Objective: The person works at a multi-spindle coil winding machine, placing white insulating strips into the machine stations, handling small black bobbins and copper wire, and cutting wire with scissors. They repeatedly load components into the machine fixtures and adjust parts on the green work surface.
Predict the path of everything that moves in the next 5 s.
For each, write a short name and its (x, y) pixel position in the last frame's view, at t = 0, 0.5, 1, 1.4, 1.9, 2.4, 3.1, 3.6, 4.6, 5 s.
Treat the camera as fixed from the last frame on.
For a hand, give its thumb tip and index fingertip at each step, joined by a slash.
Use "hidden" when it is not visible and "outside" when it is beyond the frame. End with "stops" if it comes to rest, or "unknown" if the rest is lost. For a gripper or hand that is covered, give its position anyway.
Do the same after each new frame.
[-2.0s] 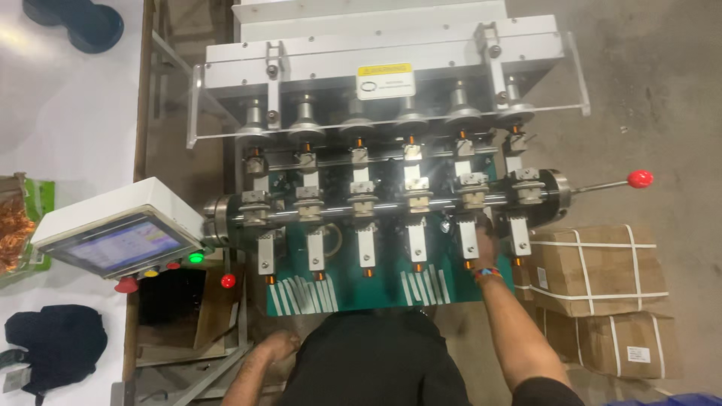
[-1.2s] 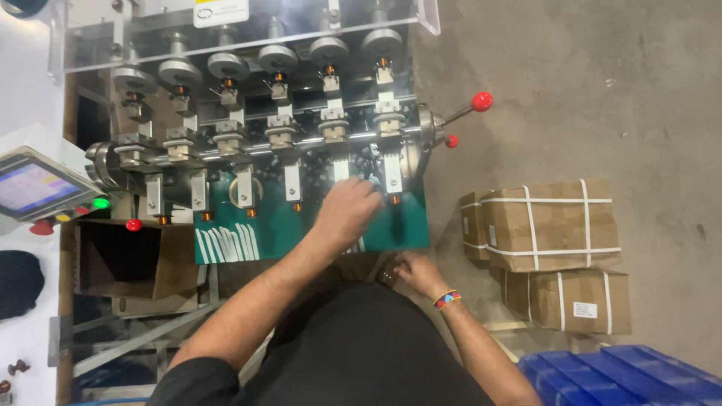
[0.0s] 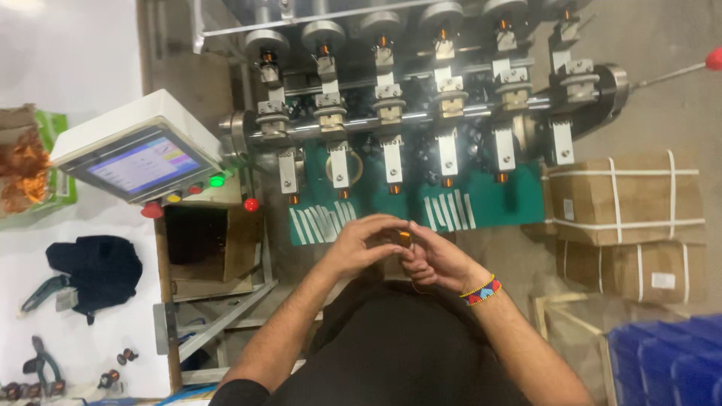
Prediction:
black bobbin with copper winding: (405, 236) (410, 239) (467, 253) (471, 224) (422, 235) (391, 241) (392, 243) (412, 243) (497, 201) (497, 201)
black bobbin with copper winding: (502, 177) (502, 177) (502, 177) (502, 177) (502, 177) (502, 177) (502, 177) (502, 177) (502, 177) (488, 205)
white tape strip: (469, 211) (469, 211) (469, 211) (469, 211) (469, 211) (422, 243) (396, 251) (413, 243) hidden hidden
left hand: (396, 249)/(403, 226) (405, 253)/(409, 235) (433, 262)/(441, 247) (437, 238)/(433, 219) (410, 248)/(399, 230) (392, 252)/(384, 230) (384, 249)/(392, 233) (400, 251)/(401, 211) (423, 203)/(421, 202) (431, 222)/(432, 211)
right hand: (415, 224)/(415, 260) (427, 243)/(428, 248) (453, 231)/(451, 245) (448, 256)/(446, 264) (430, 259)/(423, 260) (431, 247)/(432, 243) (409, 268)/(409, 267) (415, 251)/(412, 230) (480, 227)/(480, 212) (471, 198)/(461, 213)

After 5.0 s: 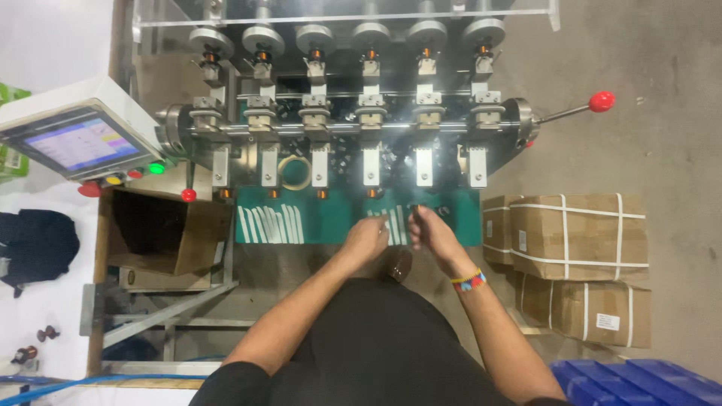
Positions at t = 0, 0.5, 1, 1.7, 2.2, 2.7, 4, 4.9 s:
black bobbin with copper winding: (415, 211) (319, 243) (340, 255) (357, 237) (358, 224) (317, 228) (358, 245) (412, 255)
white tape strip: (402, 224) (402, 224) (402, 224) (396, 230) (366, 253) (342, 248) (372, 242) (408, 256)
left hand: (387, 228)/(390, 218) (331, 256)/(342, 236) (349, 264)/(358, 246) (351, 249)/(347, 232) (360, 245)/(357, 214) (329, 240)/(336, 222) (347, 241)/(363, 235) (406, 250)/(401, 251)
right hand: (421, 207)/(412, 221) (354, 241)/(342, 265) (366, 255)/(367, 255) (399, 220)/(399, 210) (366, 238)/(365, 223) (359, 271)/(359, 273) (374, 240)/(373, 234) (415, 264)/(412, 248)

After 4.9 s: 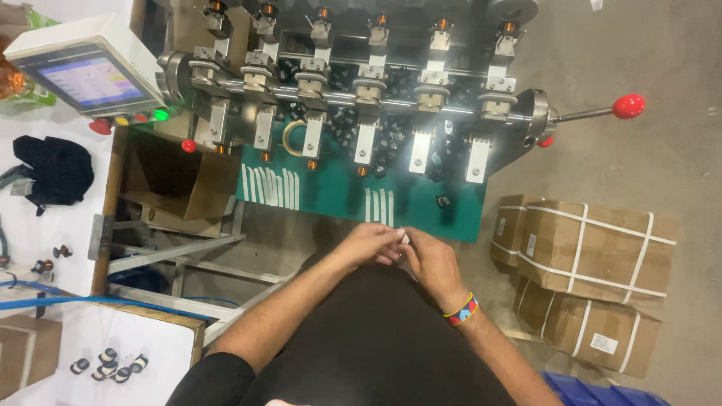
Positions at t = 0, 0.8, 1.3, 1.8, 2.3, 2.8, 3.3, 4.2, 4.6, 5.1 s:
black bobbin with copper winding: (403, 238) (444, 210) stops
black bobbin with copper winding: (362, 171) (362, 171) (318, 218) (337, 216) (361, 202) (337, 213) (322, 196) (329, 215) (372, 237) (419, 206)
white tape strip: (390, 209) (390, 209) (390, 209) (390, 209) (390, 209) (360, 223) (344, 218) (344, 216) (380, 235) hidden
left hand: (401, 231)/(397, 231) (382, 189)/(382, 193) (319, 227)/(336, 209) (346, 226)/(357, 210) (361, 211)/(363, 195) (345, 223)/(341, 202) (335, 217)/(340, 196) (338, 227)/(352, 196) (373, 228)/(372, 227) (302, 150)/(300, 146)
right hand: (406, 247)/(407, 231) (396, 180)/(388, 172) (352, 209)/(340, 237) (361, 219)/(366, 219) (376, 238)/(373, 226) (370, 229)/(369, 223) (349, 237)/(349, 236) (348, 211)/(351, 207) (385, 245)/(390, 237) (392, 221)/(395, 209)

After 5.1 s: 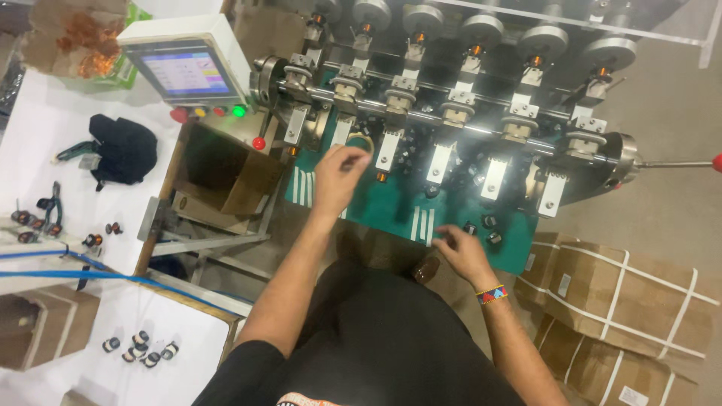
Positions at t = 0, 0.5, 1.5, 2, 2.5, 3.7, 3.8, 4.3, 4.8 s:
black bobbin with copper winding: (381, 176) (381, 182) (394, 219) (443, 231) (392, 222) (375, 223) (385, 226) (417, 243) (473, 225)
white tape strip: (430, 227) (430, 227) (430, 227) (430, 227) (431, 233) (388, 232) (399, 231) (415, 241) hidden
left hand: (366, 161)/(365, 157) (390, 217)/(392, 216) (395, 234)/(404, 218) (422, 241)/(430, 225) (384, 237)/(385, 217) (377, 225)/(393, 226) (387, 239)/(401, 227) (413, 251)/(416, 235) (348, 151)/(338, 134)
right hand: (435, 241)/(438, 229) (401, 179)/(389, 189) (414, 231)/(417, 226) (413, 259)/(413, 262) (432, 214)/(435, 212) (399, 229)/(405, 221) (414, 229)/(420, 220) (424, 246)/(421, 233) (460, 233)/(465, 229)

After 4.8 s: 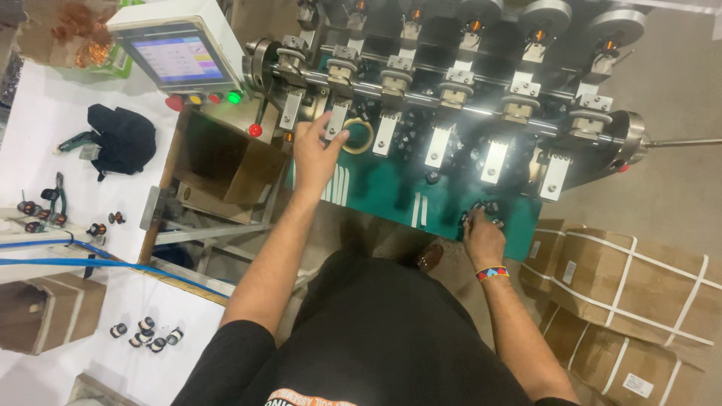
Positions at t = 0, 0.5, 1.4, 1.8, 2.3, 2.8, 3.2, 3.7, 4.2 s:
black bobbin with copper winding: (331, 143) (331, 143) (370, 188) (419, 206) (380, 215) (381, 203) (384, 198) (381, 205) (408, 209)
white tape strip: (424, 211) (424, 211) (424, 211) (424, 211) (426, 215) (389, 226) (394, 216) (388, 209) (411, 212)
left hand: (347, 135)/(336, 119) (350, 173)/(351, 177) (373, 205)/(389, 182) (416, 219)/(423, 199) (378, 225)/(377, 207) (381, 219)/(388, 189) (382, 210)/(392, 193) (374, 212)/(392, 194) (406, 223)/(404, 184)
right hand: (464, 219)/(469, 215) (373, 187)/(375, 172) (386, 220)/(378, 228) (420, 228)/(421, 231) (429, 205)/(434, 196) (390, 215)/(392, 201) (391, 237)/(385, 238) (408, 210)/(416, 196) (415, 230)/(415, 203)

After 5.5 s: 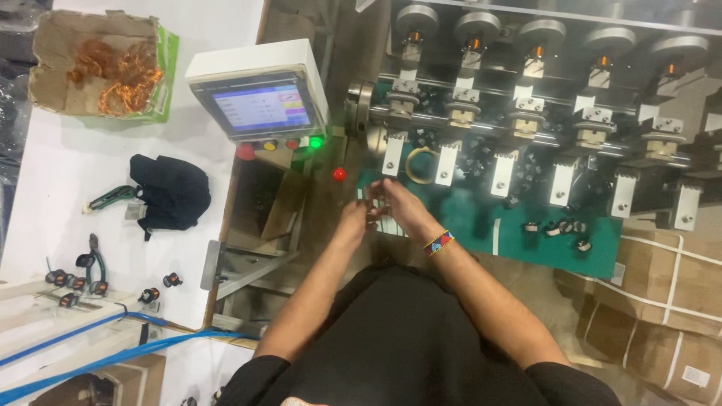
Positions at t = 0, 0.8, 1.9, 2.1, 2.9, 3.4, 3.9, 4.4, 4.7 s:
black bobbin with copper winding: (378, 192) (472, 227) (459, 241) (464, 236) (466, 259) (478, 251) (484, 253) (526, 232) (526, 232)
white tape strip: (496, 236) (496, 236) (475, 234) (452, 253) (460, 257) (471, 247) (478, 249) hidden hidden
left hand: (365, 199)/(374, 203) (456, 231)/(468, 214) (450, 252)/(445, 230) (454, 247)/(451, 215) (448, 248)/(464, 251) (476, 262)/(483, 237) (478, 248)/(475, 252) (358, 112)/(352, 101) (366, 120)/(364, 118)
right hand: (389, 181)/(375, 188) (473, 252)/(464, 257) (473, 226)/(472, 222) (468, 260)/(469, 247) (474, 255)/(477, 248) (488, 247)/(486, 241) (491, 262)/(491, 248) (491, 247)/(495, 237) (466, 270)/(462, 274)

